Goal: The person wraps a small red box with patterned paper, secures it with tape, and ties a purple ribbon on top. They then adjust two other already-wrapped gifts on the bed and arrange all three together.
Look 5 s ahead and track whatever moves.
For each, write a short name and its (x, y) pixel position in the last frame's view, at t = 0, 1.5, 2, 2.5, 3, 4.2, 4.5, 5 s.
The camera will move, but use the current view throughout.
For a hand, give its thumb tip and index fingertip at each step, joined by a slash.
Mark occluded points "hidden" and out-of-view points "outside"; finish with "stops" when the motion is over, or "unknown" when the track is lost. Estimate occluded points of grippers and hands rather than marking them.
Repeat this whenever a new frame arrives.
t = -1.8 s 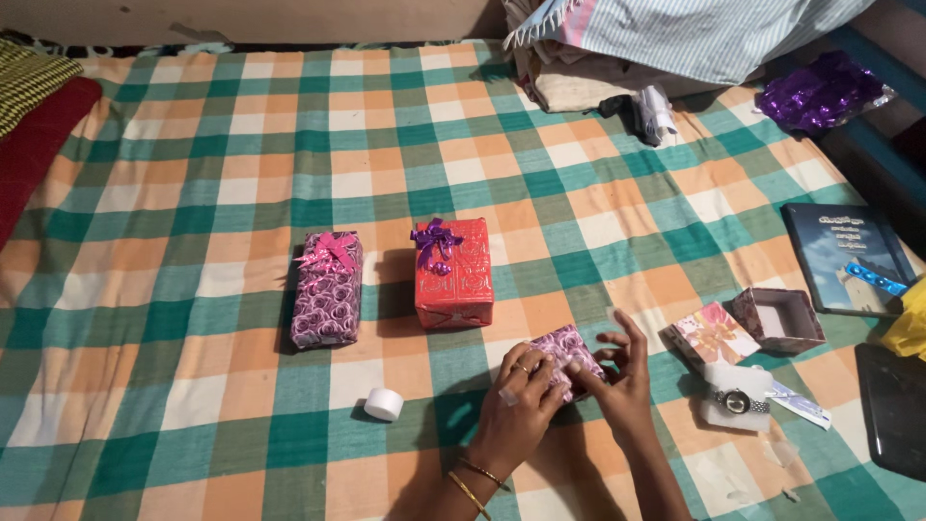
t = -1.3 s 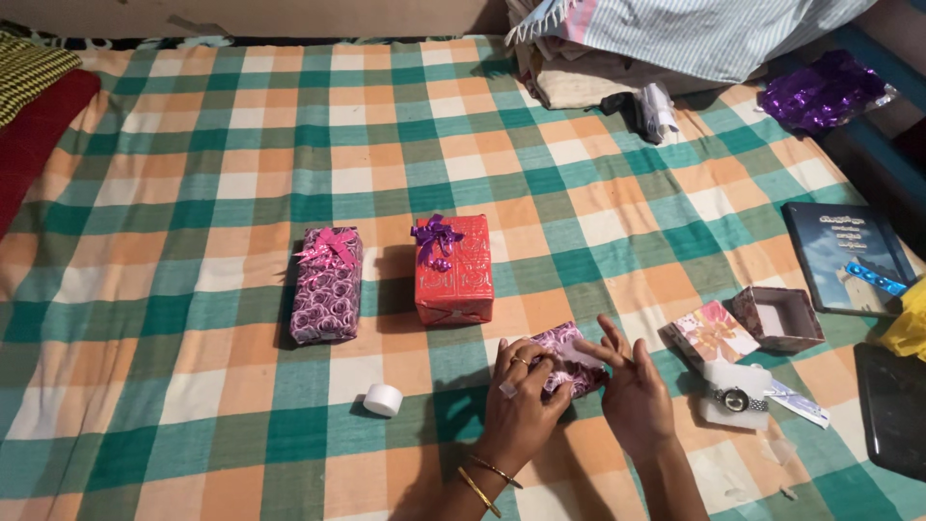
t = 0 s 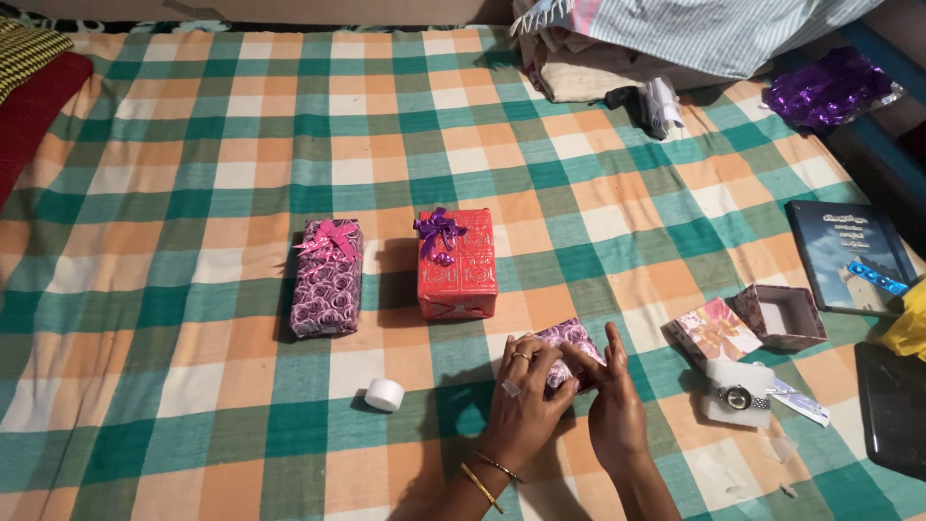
purple patterned gift with white bow: (567, 357) (570, 354) (574, 358) (578, 359) (570, 357) (571, 354) (557, 358) (443, 351)
left hand: (574, 384)/(559, 353) (567, 382)/(563, 341) (560, 373)/(564, 320) (562, 389)/(564, 335) (566, 393)/(572, 356) (524, 427)/(475, 317) (503, 410)/(462, 328) (416, 374)/(404, 336)
right hand: (625, 354)/(608, 326) (577, 391)/(571, 363) (580, 385)/(572, 352) (607, 398)/(613, 357) (576, 404)/(580, 371) (548, 390)/(628, 347) (568, 371)/(580, 331) (492, 361)/(507, 309)

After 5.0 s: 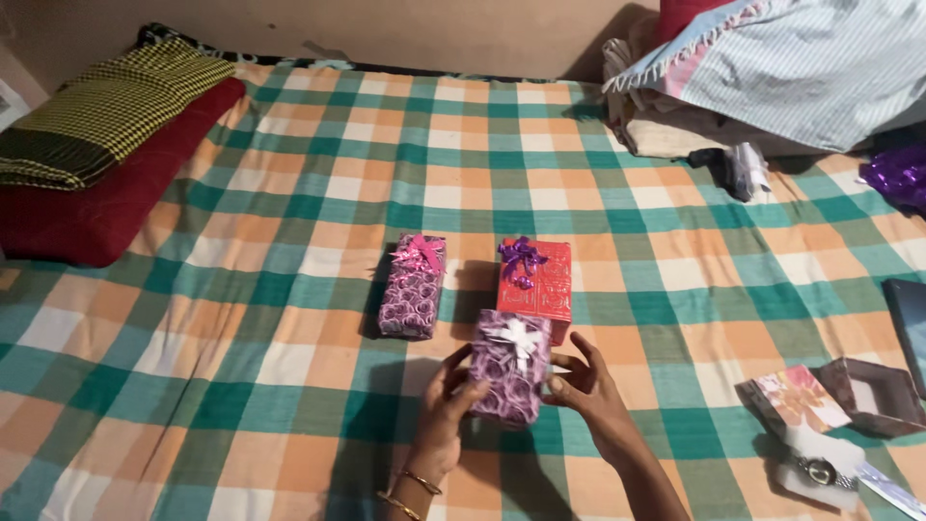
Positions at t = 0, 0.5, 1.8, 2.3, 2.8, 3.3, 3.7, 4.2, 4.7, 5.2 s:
purple patterned gift with white bow: (508, 366) (460, 285) stops
red gift box with purple bow: (535, 288) (535, 288) (535, 288) (527, 283) (522, 280) (518, 276) stops
left hand: (483, 382)/(473, 347) (447, 288)/(446, 283) (442, 309)/(417, 301) (439, 338)/(373, 273) (453, 329)/(384, 289) (455, 322)/(382, 281) (479, 336)/(421, 288) (483, 314)/(427, 280) (492, 311)/(427, 275) (424, 300)/(384, 285)
right hand: (556, 381)/(571, 336) (586, 419)/(598, 384) (577, 377)/(599, 345) (526, 345)/(566, 278) (516, 335)/(552, 279) (509, 329)/(550, 276) (519, 332)/(566, 283) (527, 330)/(569, 292) (530, 319)/(549, 287) (529, 319)/(549, 288)

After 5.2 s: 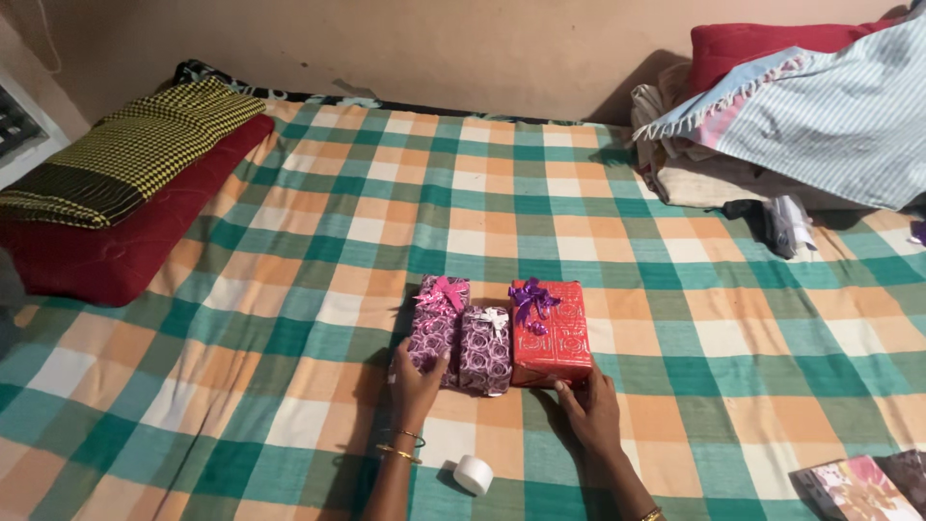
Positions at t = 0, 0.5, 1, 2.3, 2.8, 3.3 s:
purple patterned gift with white bow: (485, 349) (485, 349) (485, 349) (484, 326) stops
left hand: (446, 354)/(406, 335) (457, 372)/(412, 337) (448, 365)/(407, 342) stops
right hand: (558, 386)/(582, 352) (552, 389)/(588, 351) (504, 404)/(512, 368) (491, 365)/(485, 335) (533, 367)/(542, 334) (534, 366)/(542, 334)

